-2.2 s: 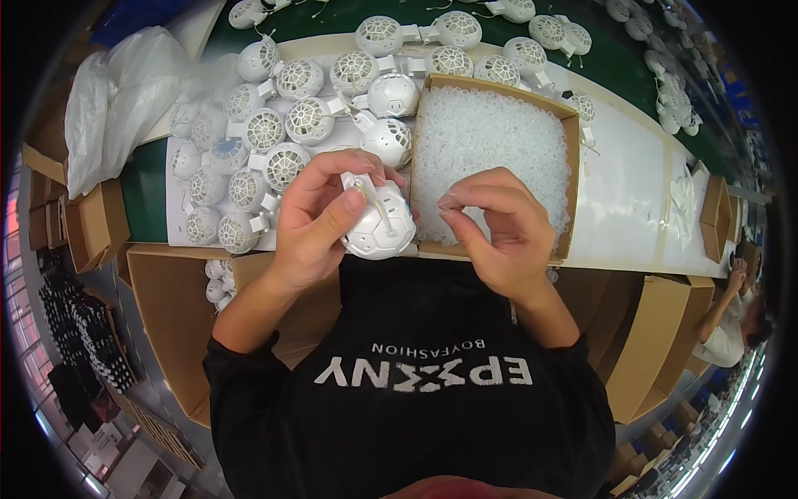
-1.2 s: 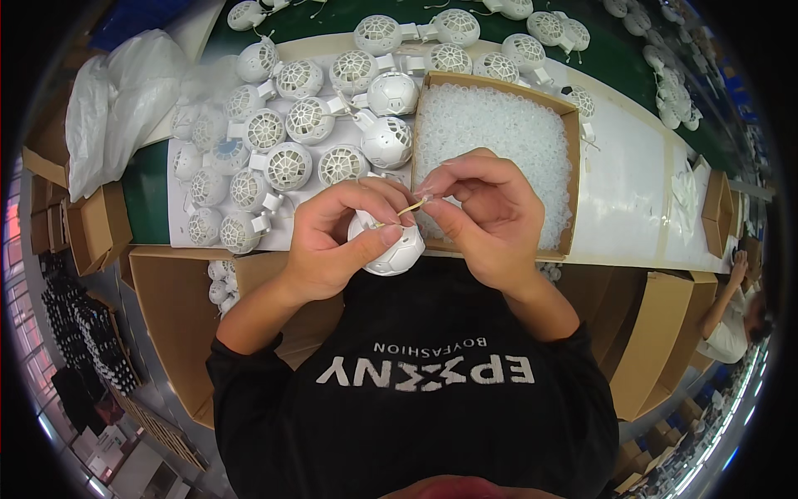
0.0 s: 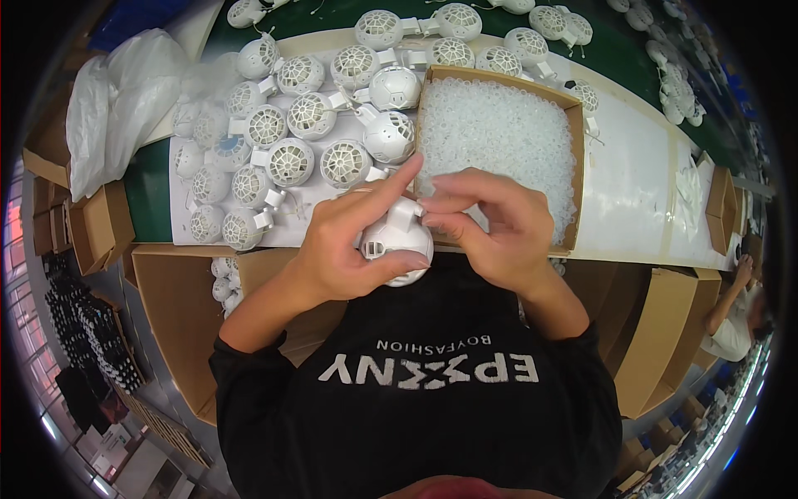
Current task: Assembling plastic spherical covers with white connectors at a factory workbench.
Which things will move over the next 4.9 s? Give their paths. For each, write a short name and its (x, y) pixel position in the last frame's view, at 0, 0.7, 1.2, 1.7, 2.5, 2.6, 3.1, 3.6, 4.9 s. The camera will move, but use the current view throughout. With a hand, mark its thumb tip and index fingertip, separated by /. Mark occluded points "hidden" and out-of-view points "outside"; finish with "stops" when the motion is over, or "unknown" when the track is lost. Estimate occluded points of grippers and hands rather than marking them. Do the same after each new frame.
white and black soccer-pattern fan housing: (582, 97) (582, 97) (582, 97) (583, 96) (454, 201) (456, 215) (446, 233) (431, 229) (385, 228)
left hand: (428, 254)/(415, 150) (217, 288)/(205, 246) (400, 139)/(432, 101) (583, 118)/(596, 108) (468, 211)/(501, 166) (470, 228)/(504, 187) (465, 249)/(485, 209) (432, 246)/(441, 199) (398, 257)/(401, 146)
right hand: (437, 217)/(440, 176) (470, 189)/(463, 160) (484, 183)/(471, 159) (483, 179)/(472, 150) (541, 165)/(573, 125) (537, 168)/(567, 125) (511, 188)/(522, 149) (473, 222)/(480, 165) (473, 196)/(462, 170)

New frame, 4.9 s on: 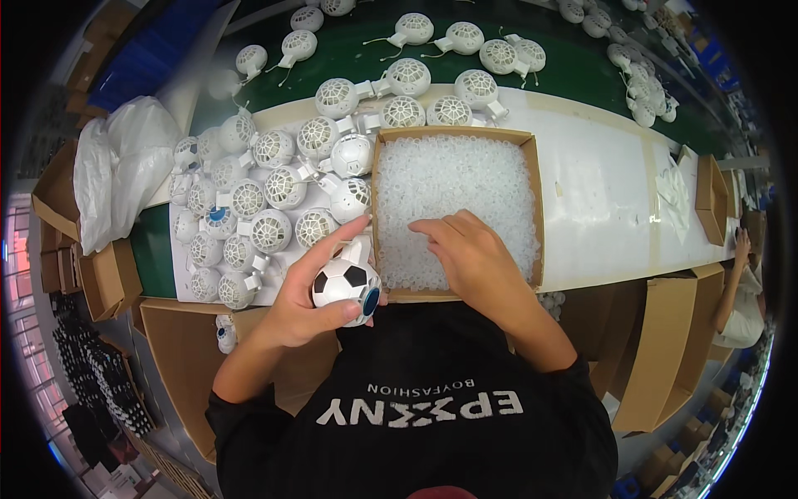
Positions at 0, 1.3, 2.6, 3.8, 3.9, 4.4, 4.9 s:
white and black soccer-pattern fan housing: (345, 289) (373, 248) (390, 277) hidden hidden hidden hidden
white and black soccer-pattern fan housing: (188, 153) (188, 153) (188, 153) (188, 153) (194, 156) (150, 141) (188, 255)
left hand: (356, 315)/(358, 214) (368, 234)/(364, 220) (434, 301)/(392, 185) (169, 157)/(186, 134) (181, 150)/(200, 128) (167, 156)/(159, 122) (174, 263)/(180, 229)
right hand: (436, 248)/(420, 226) (425, 238)/(443, 198) (420, 245)/(406, 211) (470, 225)/(464, 204) (471, 223)/(467, 201) (473, 229)/(466, 204) (458, 231)/(450, 209)

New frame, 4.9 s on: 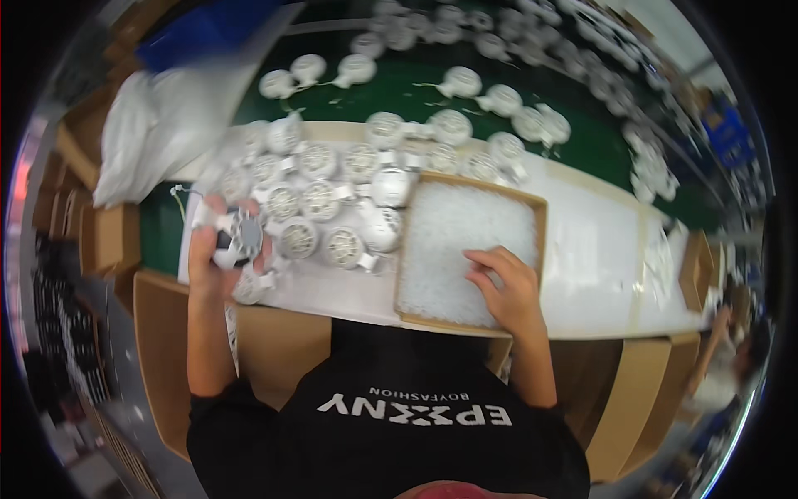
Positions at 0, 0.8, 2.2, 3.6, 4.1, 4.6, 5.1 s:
white and black soccer-pattern fan housing: (236, 238) (382, 312) (351, 308) (362, 319) (358, 327) (371, 313) (360, 308)
left hand: (210, 241)/(221, 210) (365, 319)/(382, 303) (354, 300)/(377, 282) (353, 314)/(391, 264) (347, 272)/(402, 267) (352, 275)/(390, 251) (363, 332)/(371, 243)
right hand: (471, 275)/(470, 254) (473, 272)/(477, 266) (491, 268)/(496, 255) (382, 304)/(386, 257) (385, 299)/(386, 246) (400, 291)/(400, 234) (456, 290)/(435, 257)

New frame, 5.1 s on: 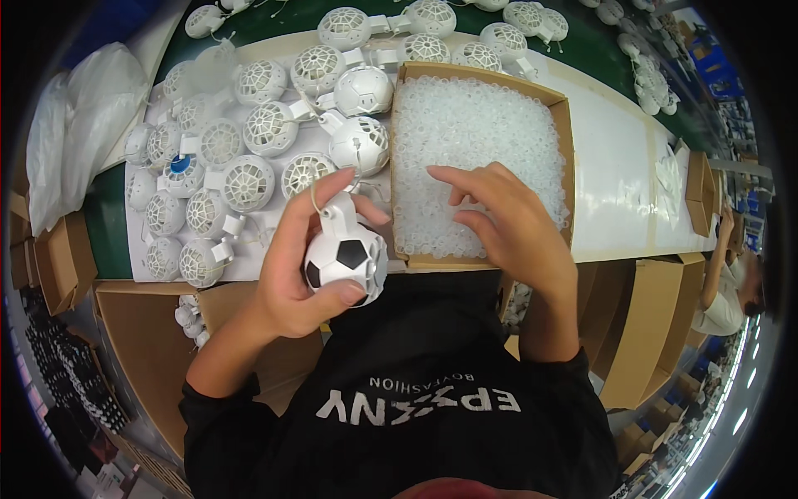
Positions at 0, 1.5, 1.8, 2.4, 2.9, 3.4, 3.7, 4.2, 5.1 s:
white and black soccer-pattern fan housing: (344, 264) (365, 271) (367, 266) (373, 287) (295, 320) hidden hidden hidden hidden
white spherical fan housing with wires: (214, 65) (214, 65) (214, 65) (214, 65) (214, 65) (214, 65) (214, 65) (197, 55) (332, 251)
left hand: (356, 299)/(341, 167) (391, 296)/(403, 212) (387, 290)/(403, 210) (401, 301)/(382, 190) (325, 352)/(294, 231) (161, 235)/(147, 180) (209, 64)/(200, 48) (214, 28)/(202, 29) (361, 252)/(349, 222)
right hand: (466, 213)/(434, 171) (449, 248)/(530, 139) (434, 246)/(497, 161) (413, 246)/(404, 208) (411, 258)/(389, 223) (469, 202)/(453, 178) (463, 203)/(448, 174) (461, 203)/(453, 179) (344, 309)/(322, 309)

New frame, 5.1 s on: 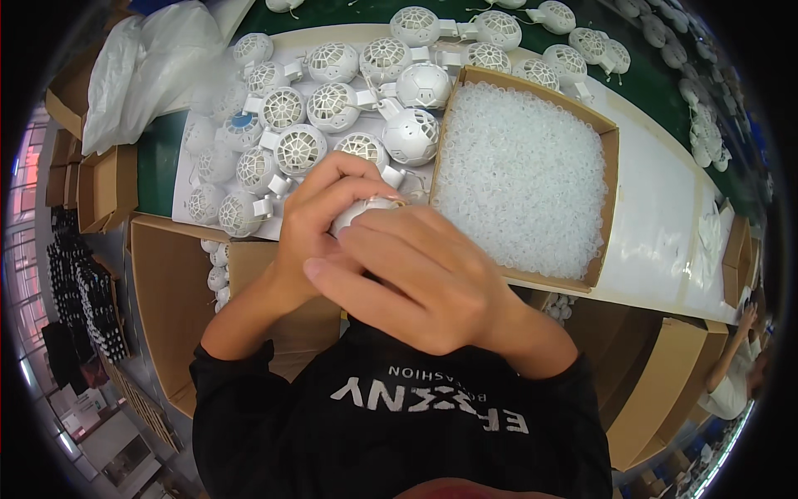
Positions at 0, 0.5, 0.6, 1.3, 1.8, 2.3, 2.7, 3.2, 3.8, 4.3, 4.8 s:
white spherical fan housing with wires: (365, 220) (355, 233) (354, 227) (372, 247) (376, 270) (389, 258) (340, 243) (362, 242) (371, 254) (368, 254) (374, 232)
left hand: (392, 226)/(387, 196) (355, 201)/(371, 203) (345, 191)/(365, 196) (363, 215)/(395, 186) (368, 234)/(409, 184) (369, 226)/(401, 187) (294, 206)/(370, 176) (343, 189)/(403, 179) (385, 248)/(419, 211) (392, 256)/(415, 198) (381, 212)/(400, 183)
right hand: (362, 275)/(339, 264) (427, 218)/(484, 148) (433, 215)/(499, 143) (404, 227)/(435, 150) (413, 236)/(434, 163) (420, 217)/(427, 168) (479, 201)/(479, 179) (501, 188)/(508, 139) (459, 216)/(479, 152) (431, 237)/(446, 171) (400, 220)/(390, 208)

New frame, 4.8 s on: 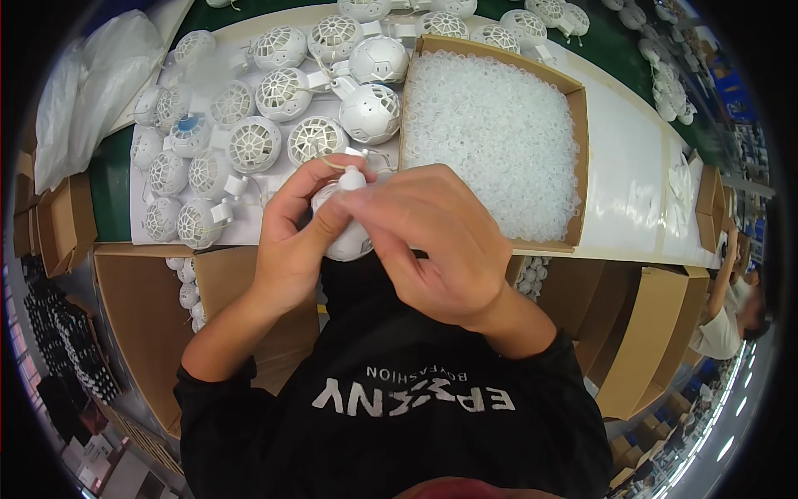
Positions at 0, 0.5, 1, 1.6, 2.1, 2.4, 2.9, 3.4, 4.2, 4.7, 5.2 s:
white spherical fan housing with wires: (345, 225) (354, 251) (317, 252) hidden hidden hidden hidden hidden hidden hidden hidden
white spherical fan housing with wires: (364, 5) (364, 5) (364, 5) (364, 5) outside outside (436, 164) (410, 176) (366, 256) (361, 283) (390, 232)
left hand: (350, 201)/(365, 168) (351, 222)/(357, 186) (322, 249)/(321, 213) (213, 162)/(215, 121) (389, 8)/outside outside (486, 166)/(489, 112) (451, 173)/(461, 124) (378, 270)/(397, 168) (355, 242)/(399, 175) (363, 216)/(394, 132)
right hand: (373, 207)/(363, 196) (404, 218)/(430, 149) (388, 223)/(385, 178) (486, 183)/(479, 161) (490, 175)/(483, 156) (495, 185)/(499, 172) (500, 196)/(535, 125) (485, 199)/(516, 136) (401, 242)/(412, 175) (395, 231)/(388, 213) (483, 181)/(468, 149)

